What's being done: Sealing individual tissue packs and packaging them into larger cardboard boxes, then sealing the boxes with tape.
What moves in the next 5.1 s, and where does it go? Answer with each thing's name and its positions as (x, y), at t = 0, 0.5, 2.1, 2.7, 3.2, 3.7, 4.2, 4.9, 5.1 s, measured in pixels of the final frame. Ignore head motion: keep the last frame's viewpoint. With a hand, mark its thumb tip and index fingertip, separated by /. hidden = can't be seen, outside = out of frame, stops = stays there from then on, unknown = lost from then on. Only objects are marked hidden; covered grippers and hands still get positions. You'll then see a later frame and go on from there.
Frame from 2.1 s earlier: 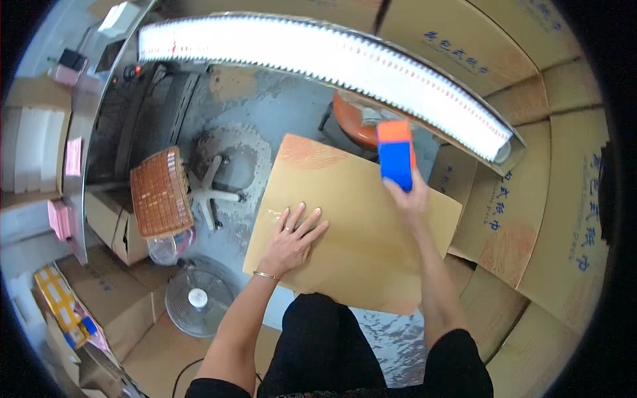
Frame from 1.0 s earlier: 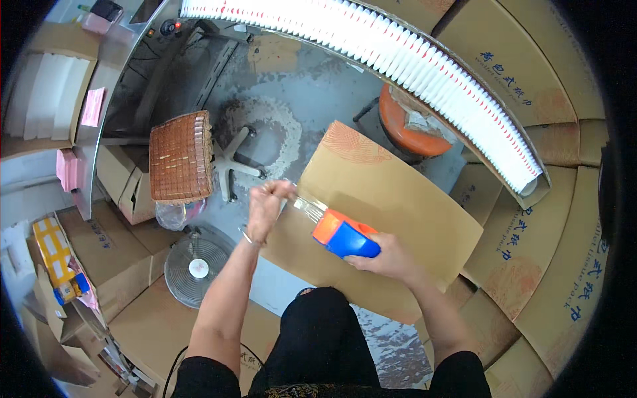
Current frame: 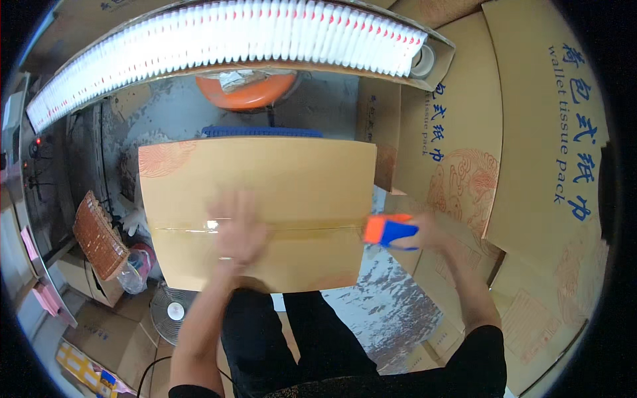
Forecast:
orange and blue tape dispenser: (390, 231) (385, 213) (245, 222) (406, 284) (410, 289) (384, 288) (353, 335) (344, 356) (327, 344)
closed taped cardboard box: (261, 214) (259, 213) (252, 213) (280, 224) (268, 231) (278, 218) (298, 283) (354, 331) (351, 314)
left hand: (256, 227)/(244, 194) (370, 235)/(367, 224) (159, 209)/(173, 216) (210, 202)/(211, 194) (215, 211)/(217, 203) (261, 229)/(268, 220) (289, 271)/(296, 263) (336, 296)/(338, 285) (332, 289)/(336, 279)
right hand: (386, 247)/(386, 232) (374, 231)/(386, 222) (231, 240)/(245, 236) (392, 276)/(386, 276) (388, 282)/(387, 278) (374, 291)/(367, 280) (354, 345)/(349, 338) (350, 354)/(345, 352) (328, 345)/(325, 341)

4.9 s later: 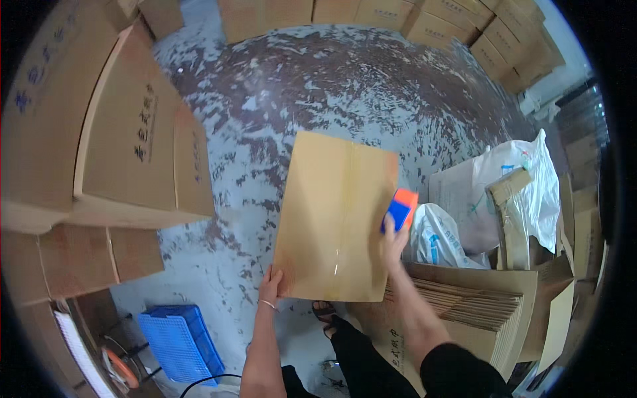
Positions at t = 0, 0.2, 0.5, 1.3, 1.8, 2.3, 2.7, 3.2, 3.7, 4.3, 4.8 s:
orange and blue tape dispenser: (400, 211) (335, 292) (303, 330) (350, 261) (387, 206) (395, 206) stops
closed taped cardboard box: (336, 219) (318, 223) (324, 227) (352, 173) (384, 178) stops
open empty cardboard box: (557, 308) (557, 308) (557, 308) (557, 308) (557, 308) (557, 308) (551, 301) (566, 295) hidden hidden outside
left hand: (272, 274)/(264, 267) (263, 282)/(256, 273) (280, 270)/(265, 250) (319, 189)/(302, 169) (350, 278)/(356, 267) unknown
right hand: (381, 217)/(385, 217) (327, 300)/(331, 295) (305, 317)/(303, 317) (356, 254)/(351, 255) (367, 212)/(375, 212) (541, 305)/(555, 296) (540, 317)/(555, 304) (553, 330)/(564, 324) unknown

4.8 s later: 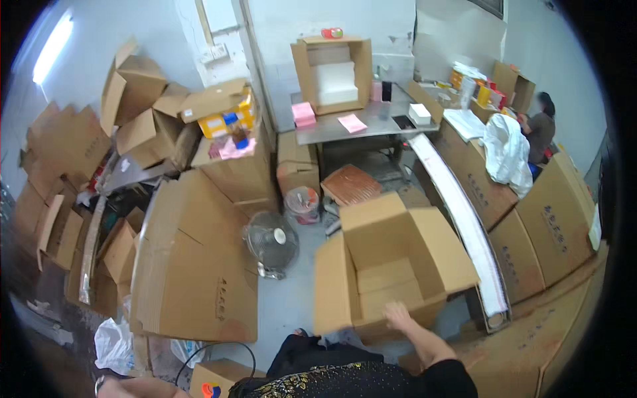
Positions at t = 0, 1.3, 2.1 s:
open empty cardboard box: (390, 271) (397, 299) (397, 305)
right hand: (388, 323)/(384, 314) (365, 323)/(366, 327) (354, 278)/(356, 285)

